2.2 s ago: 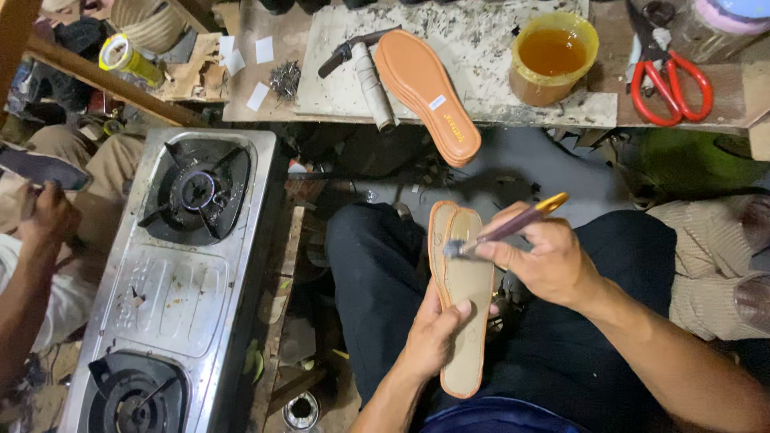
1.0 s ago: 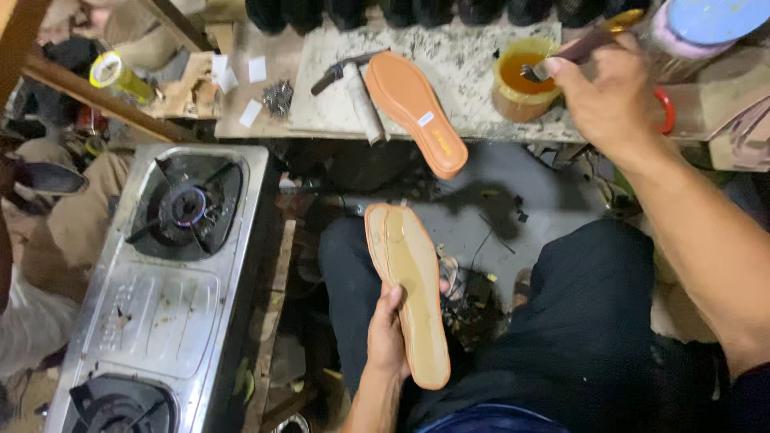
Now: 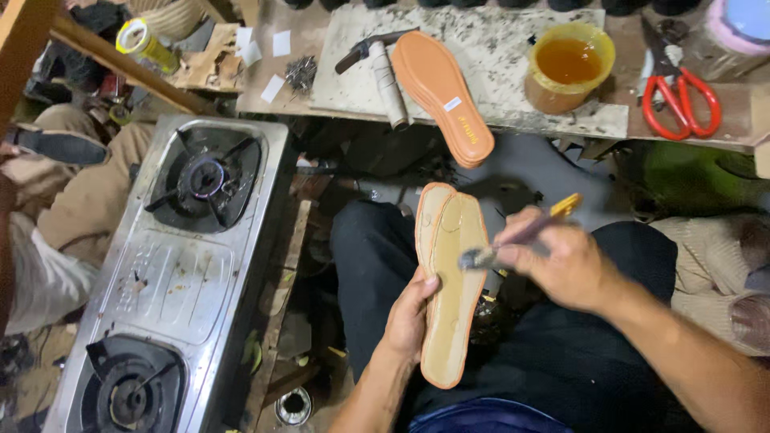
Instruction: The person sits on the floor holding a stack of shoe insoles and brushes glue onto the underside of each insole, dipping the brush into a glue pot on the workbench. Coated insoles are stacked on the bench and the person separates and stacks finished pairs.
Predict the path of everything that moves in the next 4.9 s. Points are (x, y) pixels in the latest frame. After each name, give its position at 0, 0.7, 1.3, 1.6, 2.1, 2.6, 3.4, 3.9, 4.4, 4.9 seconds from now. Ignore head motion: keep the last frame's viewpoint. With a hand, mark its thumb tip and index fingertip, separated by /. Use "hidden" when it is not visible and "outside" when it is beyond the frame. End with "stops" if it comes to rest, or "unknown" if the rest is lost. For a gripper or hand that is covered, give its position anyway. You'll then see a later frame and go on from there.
glue brush with purple and yellow handle: (520, 235) (492, 319) (559, 244) (544, 262) (549, 267) (506, 299) (542, 205) (537, 208) (531, 213) (524, 217)
tan insole with orange edge: (455, 289) (442, 272) (461, 291) (468, 305) (465, 302) (416, 250) (508, 188) hidden hidden hidden
tan insole with orange edge: (426, 235) (405, 228) (434, 240) (448, 251) (439, 247) (364, 239) (329, 223) (342, 211) (341, 212) (343, 221)
left hand: (433, 279)/(453, 250) (419, 261)/(432, 233) (444, 287)/(455, 245) (454, 307)/(469, 263) (442, 296)/(458, 258) (407, 258)/(388, 227) (341, 229)/(336, 209) (353, 217)/(359, 206) (353, 219)/(360, 211) (354, 229)/(357, 212)
right hand: (500, 256)/(499, 245) (482, 335)/(474, 322) (523, 255)/(528, 247) (518, 251)/(530, 241) (511, 265)/(520, 249) (494, 311)/(492, 278) (527, 220)/(541, 189) (502, 107)/(517, 95) (495, 137)/(508, 134) (515, 226)/(513, 223)

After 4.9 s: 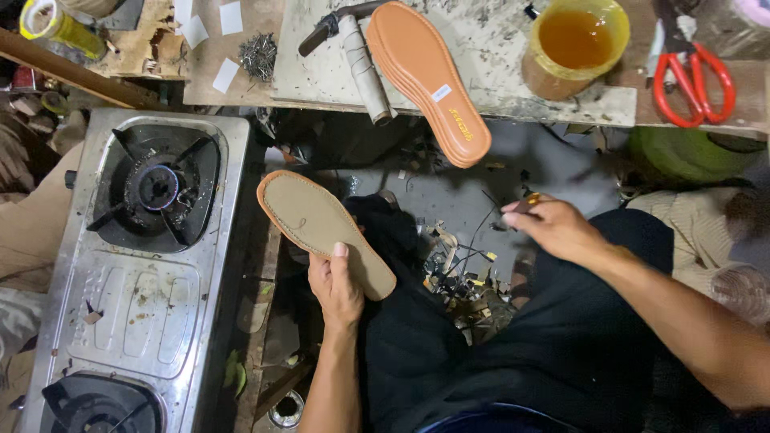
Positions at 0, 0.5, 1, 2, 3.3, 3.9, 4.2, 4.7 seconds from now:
glue brush with purple and yellow handle: (520, 209) outside (679, 10) (485, 306) (548, 199) (547, 241) (525, 273) (501, 345)
tan insole with orange edge: (326, 233) (420, 310) (431, 322) (447, 310) (456, 327) (459, 318) (450, 313) (439, 279)
left hand: (339, 243)/(341, 221) (422, 311)/(426, 263) (434, 324)/(426, 256) (376, 285)/(437, 243) (437, 312)/(454, 253) (441, 308)/(454, 248) (431, 302)/(447, 243) (418, 265)/(420, 214)
right hand: (511, 220)/(508, 215) (639, 24)/(645, 12) (658, 19)/(662, 18) (469, 329)/(469, 312) (523, 225)/(521, 213) (506, 270)/(509, 258) (494, 308)/(493, 295) (476, 349)/(477, 331)

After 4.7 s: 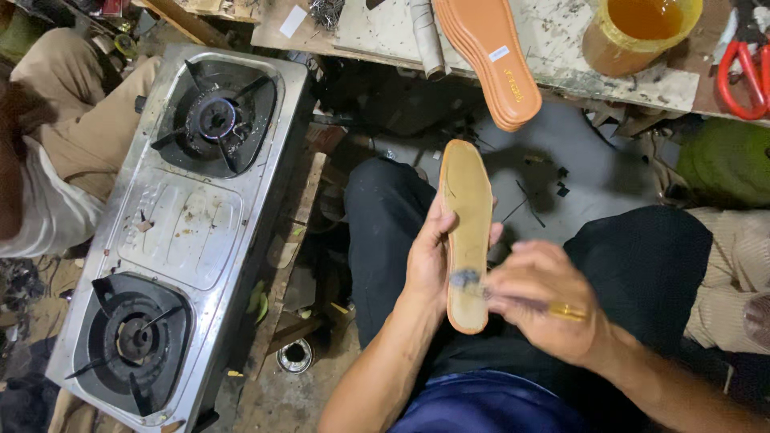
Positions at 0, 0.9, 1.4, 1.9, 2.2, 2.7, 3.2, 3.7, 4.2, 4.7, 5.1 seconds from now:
glue brush with purple and yellow handle: (517, 298) (539, 334) (576, 275) (528, 281) (516, 275) (547, 175) (530, 178) (513, 182) (496, 186) (493, 39) (533, 193)
tan insole with orange edge: (466, 235) (456, 232) (485, 271) (443, 230) (455, 230) (516, 160) hidden hidden hidden hidden hidden
stack of orange insoles: (488, 51) (488, 51) (488, 51) (488, 51) (488, 51) (488, 51) (488, 51) (488, 51) (488, 51) (490, 13) (448, 181)
left hand: (448, 215)/(456, 172) (434, 213)/(448, 172) (468, 255)/(487, 207) (430, 227)/(419, 186) (435, 224)/(421, 184) (396, 173)/(380, 141) (401, 149)/(394, 121) (393, 143)/(386, 119) (392, 148)/(389, 151) (400, 162)/(394, 174) (444, 197)/(443, 154)
right hand: (493, 300)/(497, 281) (504, 348)/(506, 326) (545, 262)/(563, 250) (520, 298)/(520, 262) (503, 310)/(514, 253) (526, 198)/(550, 155) (507, 35)/(519, 3) (519, 64)/(525, 33) (499, 193)/(487, 179) (505, 86)/(482, 32) (508, 233)/(534, 166)

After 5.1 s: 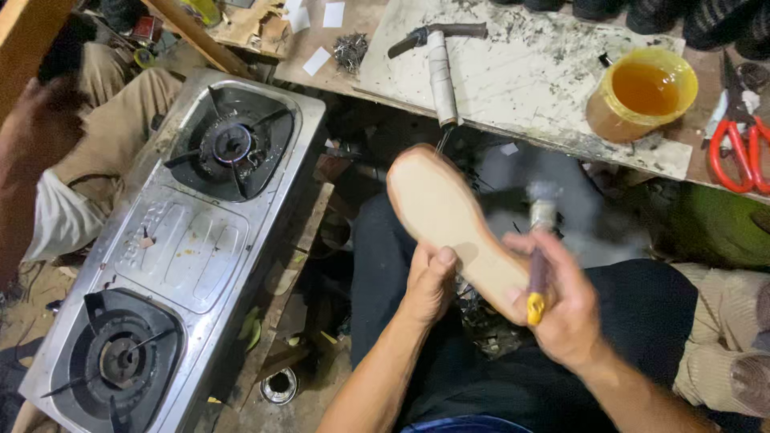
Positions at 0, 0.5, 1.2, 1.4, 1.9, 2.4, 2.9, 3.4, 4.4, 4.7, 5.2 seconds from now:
glue brush with purple and yellow handle: (539, 255) (701, 199) (753, 52) (745, 88) (586, 263) (577, 284) (696, 78) (635, 190) (501, 337) (497, 391) (527, 385)
stack of orange insoles: (455, 231) (482, 342) (446, 334) (447, 326) (457, 318) (441, 303) (429, 313) (446, 310) (447, 294) (439, 285) (439, 284)
tan insole with orange edge: (458, 233) (487, 344) (459, 341) (462, 334) (475, 327) (461, 310) (448, 325) (472, 322) (470, 304) (462, 293) (462, 290)
left hand: (454, 252)/(453, 207) (473, 366)/(504, 335) (449, 348)/(464, 319) (446, 331)/(461, 307) (458, 321)/(470, 299) (446, 306)/(455, 284) (430, 316)/(446, 300) (459, 332)/(473, 303) (452, 306)/(473, 289) (448, 297)/(473, 282) (447, 297)/(471, 280)
right hand: (512, 290)/(541, 230) (686, 195)/(683, 185) (723, 72)/(733, 65) (716, 84)/(721, 93) (552, 273)/(561, 263) (545, 306)/(547, 300) (678, 84)/(692, 96) (614, 197)/(613, 189) (488, 352)/(492, 337) (483, 403)/(488, 388) (500, 389)/(507, 374)

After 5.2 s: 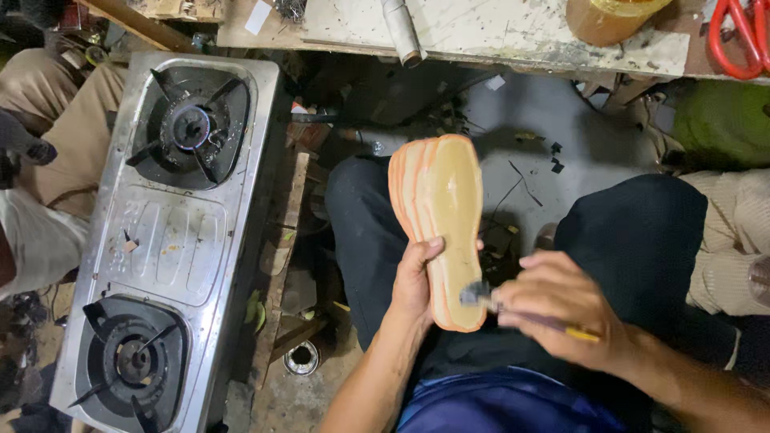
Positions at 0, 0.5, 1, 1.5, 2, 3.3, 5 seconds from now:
glue brush with purple and yellow handle: (529, 315) (576, 200) (514, 312) (516, 251) (533, 210) hidden (531, 278)
stack of orange insoles: (433, 231) (461, 256) (417, 227) (385, 210) (322, 183) (350, 161) (486, 252)
tan insole with orange edge: (455, 232) (488, 260) (434, 226) (416, 202) (454, 180) hidden hidden
left hand: (438, 242)/(463, 220) (465, 276)/(473, 236) (414, 234)/(441, 210) (418, 233)/(404, 195) (363, 204)/(355, 176) (381, 182)/(382, 165) unknown
right hand: (503, 324)/(508, 308) (538, 210)/(547, 197) (500, 331)/(500, 314) (509, 274)/(509, 231) (517, 240)/(522, 195) (471, 75)/(482, 50) (509, 295)/(525, 257)

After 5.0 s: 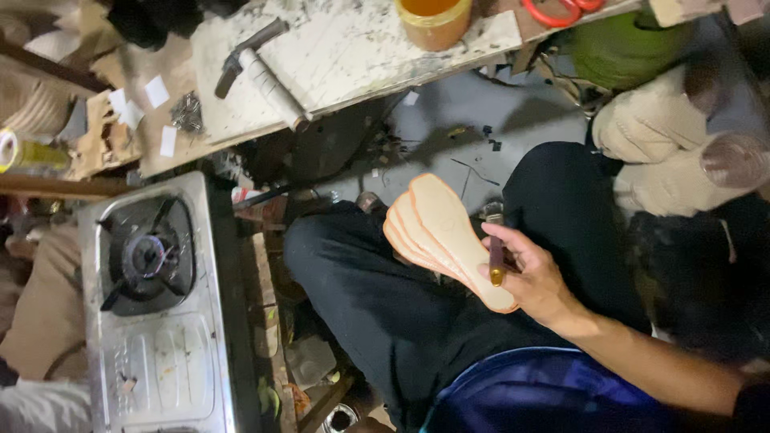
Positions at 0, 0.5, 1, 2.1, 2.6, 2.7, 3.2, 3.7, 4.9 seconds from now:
glue brush with purple and yellow handle: (496, 247) (481, 253) (443, 197) outside (448, 137) (444, 142) (447, 260) (487, 130) (465, 72)
stack of orange insoles: (448, 241) (399, 233) (437, 289) (404, 286) (422, 262) (424, 264) (406, 245) (374, 257) (415, 267)
right hand: (483, 271)/(484, 230) (469, 277)/(468, 232) (451, 244)/(437, 178) outside (423, 171)/(427, 150) (419, 170)/(423, 151) (443, 282)/(437, 269) (467, 172)/(464, 159) (456, 98)/(449, 90)

